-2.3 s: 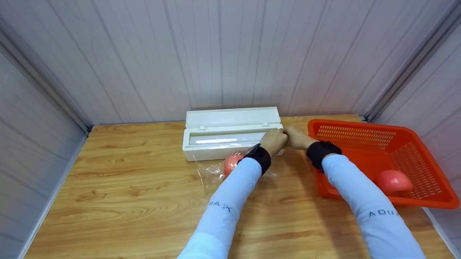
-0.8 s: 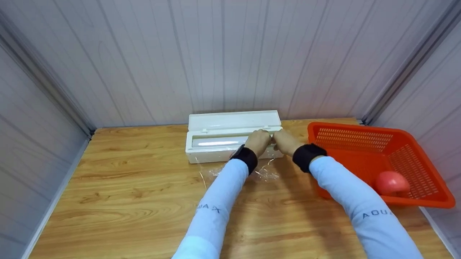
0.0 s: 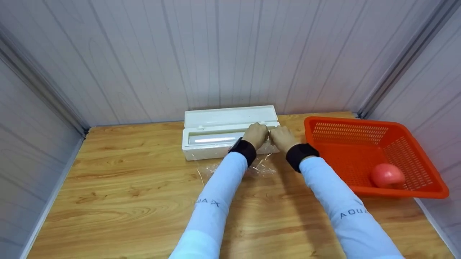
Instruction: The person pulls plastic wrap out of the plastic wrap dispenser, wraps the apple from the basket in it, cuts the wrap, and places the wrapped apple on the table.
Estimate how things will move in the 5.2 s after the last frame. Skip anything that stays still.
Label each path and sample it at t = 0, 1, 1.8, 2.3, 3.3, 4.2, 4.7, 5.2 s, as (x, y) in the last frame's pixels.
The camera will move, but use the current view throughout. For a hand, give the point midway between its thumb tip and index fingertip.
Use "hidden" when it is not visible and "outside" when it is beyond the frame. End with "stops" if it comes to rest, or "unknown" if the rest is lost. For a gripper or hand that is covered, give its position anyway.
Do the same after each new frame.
left hand: (260, 135) (258, 134) (247, 138) (240, 139) (230, 141) (212, 142) (205, 144) (195, 144)

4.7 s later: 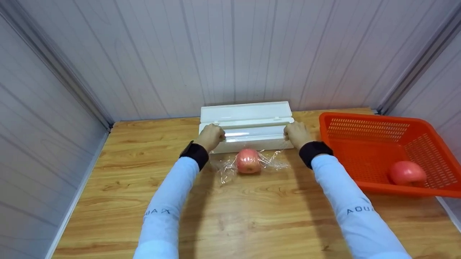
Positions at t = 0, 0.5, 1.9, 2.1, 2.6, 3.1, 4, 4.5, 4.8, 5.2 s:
red-yellow apple: (249, 161) (249, 161) (249, 161) (247, 159) (252, 158) (255, 182) (252, 201) stops
clear plastic wrap sheet: (250, 160) (250, 160) (250, 160) (245, 160) (252, 158) (254, 185) (246, 204) (245, 210) stops
left hand: (220, 138) (211, 138) (235, 158) (244, 160) (250, 152) (250, 174) (245, 193) stops
right hand: (285, 137) (285, 137) (283, 137) (284, 137) (284, 140) (270, 140) (254, 174) (250, 165) (246, 169) (256, 168)

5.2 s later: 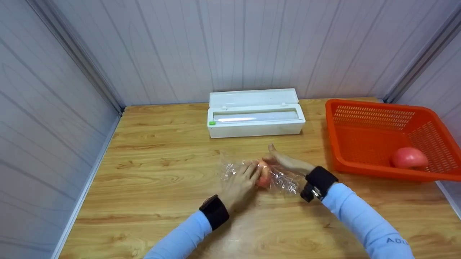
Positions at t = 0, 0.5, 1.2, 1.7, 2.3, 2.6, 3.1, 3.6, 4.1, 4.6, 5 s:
red-yellow apple: (261, 174) (261, 172) (266, 156) (266, 158) (267, 156) (269, 156) (268, 156) (264, 156) (259, 159) (256, 160) (260, 153)
clear plastic wrap sheet: (260, 175) (259, 173) (266, 154) (273, 157) (268, 156) (269, 155) (269, 156) (267, 156) (267, 158) (274, 156) (278, 153)
left hand: (253, 172) (256, 170) (262, 153) (254, 149) (225, 148) (220, 143) (227, 145) (221, 145) (226, 146) (243, 147) (232, 150)

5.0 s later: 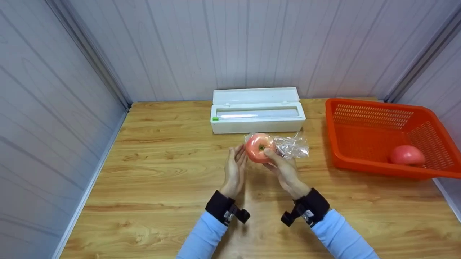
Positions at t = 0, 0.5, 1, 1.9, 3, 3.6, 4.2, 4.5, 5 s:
red-yellow apple: (260, 147) (251, 158) (251, 159) (255, 155) (247, 163) (242, 161) (243, 163) (243, 168) (242, 167)
clear plastic wrap sheet: (277, 147) (270, 153) (270, 155) (273, 153) (267, 160) (262, 157) (265, 162) (265, 167) (264, 166)
left hand: (234, 144) (237, 142) (240, 144) (250, 152) (242, 162) (237, 161) (239, 163) stops
right hand: (265, 147) (257, 154) (257, 156) (259, 153) (286, 147) (278, 163) (284, 156) (283, 152) (277, 158)

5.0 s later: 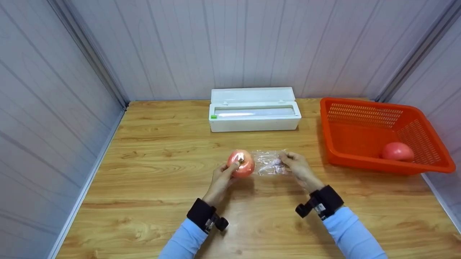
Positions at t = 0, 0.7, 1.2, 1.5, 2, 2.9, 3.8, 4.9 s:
red-yellow apple: (241, 163) (249, 162) (250, 161) (252, 161) (257, 163) (260, 167) (251, 160) (260, 167)
clear plastic wrap sheet: (261, 163) (266, 159) (264, 158) (261, 159) (260, 161) (261, 166) (251, 160) (260, 167)
left hand: (236, 161) (242, 161) (242, 159) (245, 159) (250, 161) (252, 160) (249, 160) (256, 167)
right hand: (275, 154) (283, 146) (282, 141) (275, 144) (268, 148) (266, 154) stops

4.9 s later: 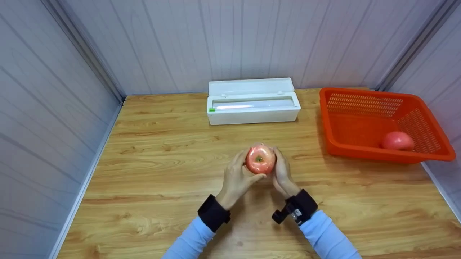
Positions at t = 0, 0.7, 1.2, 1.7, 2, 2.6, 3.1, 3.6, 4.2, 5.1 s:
red-yellow apple: (260, 160) (262, 163) (254, 160) (207, 147) (174, 139) (166, 142) stops
clear plastic wrap sheet: (260, 160) (262, 163) (254, 160) (207, 147) (174, 139) (166, 142) stops
left hand: (256, 160) (259, 162) (249, 160) (207, 149) (174, 140) (163, 141) (164, 141) (161, 141) (165, 142) (215, 107)
right hand: (268, 145) (269, 149) (264, 144) (278, 147) (283, 153) (284, 156) (282, 159) (280, 161) (285, 161) (288, 102)

